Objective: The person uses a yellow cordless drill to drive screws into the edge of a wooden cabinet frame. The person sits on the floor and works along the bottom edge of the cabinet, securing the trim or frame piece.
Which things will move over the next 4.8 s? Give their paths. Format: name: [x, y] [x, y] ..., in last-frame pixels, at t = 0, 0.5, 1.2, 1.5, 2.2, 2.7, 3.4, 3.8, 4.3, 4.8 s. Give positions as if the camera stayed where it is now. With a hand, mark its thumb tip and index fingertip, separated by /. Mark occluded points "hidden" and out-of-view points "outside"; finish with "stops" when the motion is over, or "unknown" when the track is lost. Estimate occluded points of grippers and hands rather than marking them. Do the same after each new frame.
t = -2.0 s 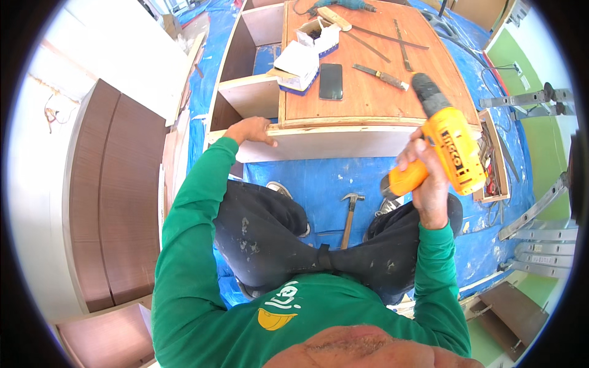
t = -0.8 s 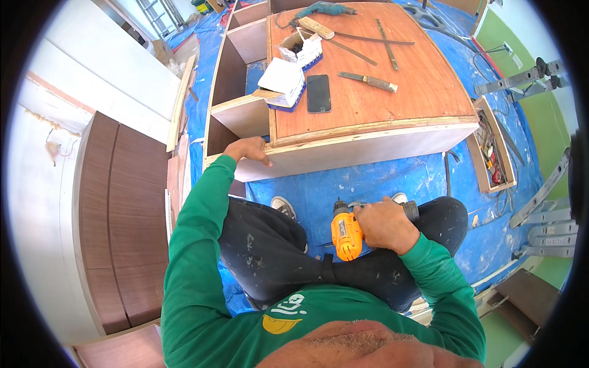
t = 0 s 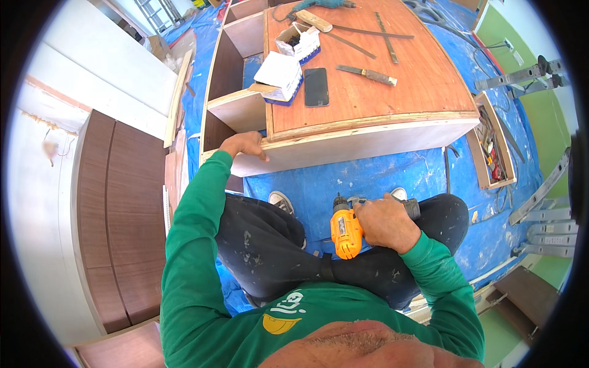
left hand: [265, 163]/[255, 150] [265, 162]/[259, 148] [265, 161]/[256, 149] [265, 160]/[256, 148] [268, 159]/[260, 145] [277, 125]/[272, 125] [278, 124]/[276, 128] [278, 117]/[273, 123] [287, 119]/[272, 125] [256, 75]/[245, 73]

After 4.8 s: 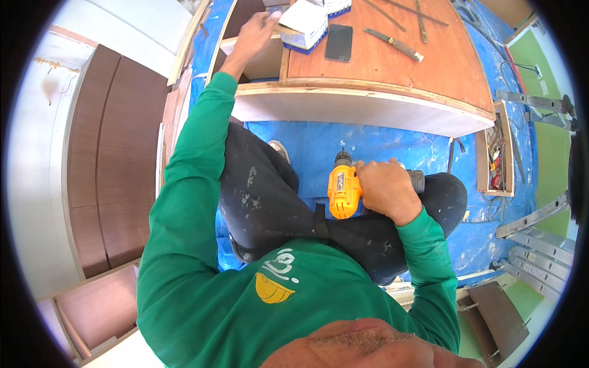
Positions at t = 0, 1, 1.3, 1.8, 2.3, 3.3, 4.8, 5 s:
yellow cordless drill: [345, 187] [347, 193] [349, 191] [341, 192] [345, 192] [346, 191] [342, 173] [344, 174]
left hand: [281, 17]/[269, 15] [295, 27]/[293, 21] [303, 28]/[301, 19] [312, 30]/[314, 25] [299, 4]/[299, 5] [297, 19]/[295, 21] outside outside
right hand: [369, 185]/[365, 173] [369, 188]/[366, 178] [371, 188]/[366, 179] [364, 189]/[360, 178] [368, 186]/[366, 179] [371, 187]/[369, 180] [365, 171]/[363, 161] [367, 171]/[365, 162]

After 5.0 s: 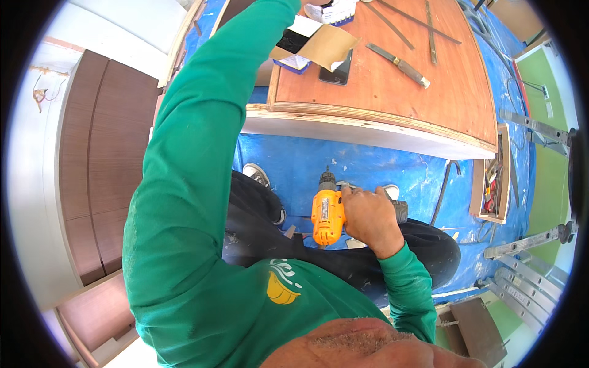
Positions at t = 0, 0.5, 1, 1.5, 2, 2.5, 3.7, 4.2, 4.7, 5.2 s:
yellow cordless drill: [329, 212] [327, 214] [324, 212] [321, 204] [305, 192] [294, 182] [295, 184] [288, 185] stops
black screw: hidden hidden hidden hidden [262, 100] [287, 124] stops
left hand: outside outside outside [252, 4]/[258, 9] [254, 98]/[260, 95] [283, 116]/[289, 117] stops
right hand: [353, 209]/[352, 200] [353, 210]/[352, 204] [350, 208]/[348, 202] [345, 201]/[343, 191] [326, 187]/[324, 177] [306, 182]/[310, 173] [305, 185]/[309, 173] [299, 187]/[305, 178] stops

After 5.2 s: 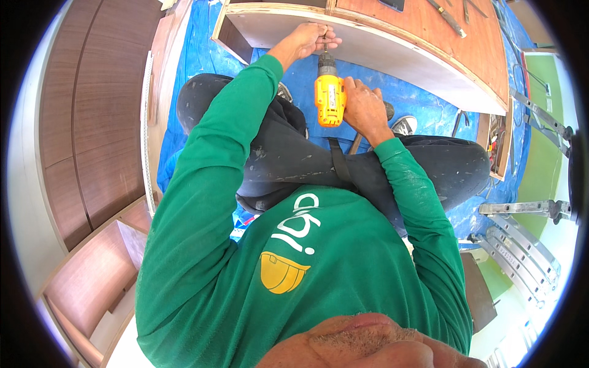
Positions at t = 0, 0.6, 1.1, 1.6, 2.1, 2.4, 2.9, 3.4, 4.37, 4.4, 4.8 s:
yellow cordless drill: [330, 95] [328, 93] [318, 91] [322, 92] [321, 91] [323, 90] [323, 89] [322, 88] [324, 82] stops
left hand: [326, 26]/[333, 30] [326, 26]/[333, 30] [326, 26]/[334, 31] [330, 27]/[336, 31] [329, 26]/[335, 30] [330, 27]/[336, 31] [336, 74]/[333, 86] [333, 75]/[319, 85] [334, 70]/[321, 80] stops
right hand: [343, 97]/[349, 88] [342, 94]/[348, 86] [333, 93]/[338, 85] [335, 94]/[340, 88] [333, 94]/[339, 88] [337, 93]/[341, 87] [335, 91]/[340, 85] [334, 90]/[339, 84] [336, 83]/[340, 79] stops

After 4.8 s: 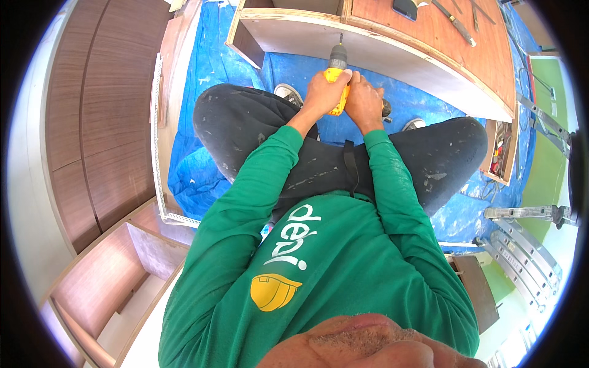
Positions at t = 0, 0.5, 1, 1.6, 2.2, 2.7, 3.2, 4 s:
yellow cordless drill: [337, 86] [336, 81] [344, 97] [500, 125] [517, 172] [523, 178] [525, 182] [527, 185]
left hand: [348, 73]/[334, 83] [344, 69]/[337, 77] [358, 86]/[346, 98] outside outside outside outside outside
right hand: [350, 86]/[354, 82] [350, 82]/[353, 78] [362, 99]/[364, 92] [497, 128]/[510, 123] [508, 151]/[518, 151] [509, 154]/[516, 154] [512, 156]/[520, 154] [513, 158]/[520, 155]

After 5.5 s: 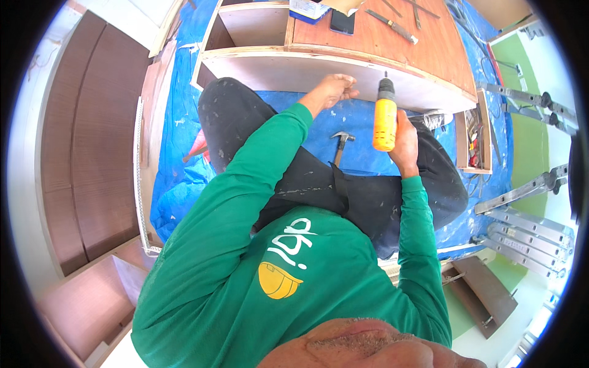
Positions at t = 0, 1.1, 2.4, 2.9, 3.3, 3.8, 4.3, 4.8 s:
yellow cordless drill: [386, 120] [356, 127] [354, 125] [352, 125] [353, 124] [352, 122] [351, 117] [352, 111]
black screw: hidden [351, 81] [351, 76] [351, 73] [351, 73] [351, 72] stops
left hand: [353, 78]/[355, 82] [350, 72]/[354, 76] [350, 69]/[355, 73] [349, 74]/[356, 88] [365, 111]/[349, 118] [363, 108]/[349, 116] [362, 102]/[351, 109] [361, 97]/[358, 105]
right hand: [384, 126]/[392, 119] [365, 129]/[370, 122] [366, 125]/[369, 118] [366, 125]/[368, 119] [366, 125]/[368, 118] [365, 122]/[367, 117] [365, 117]/[367, 112] [366, 113]/[368, 106]

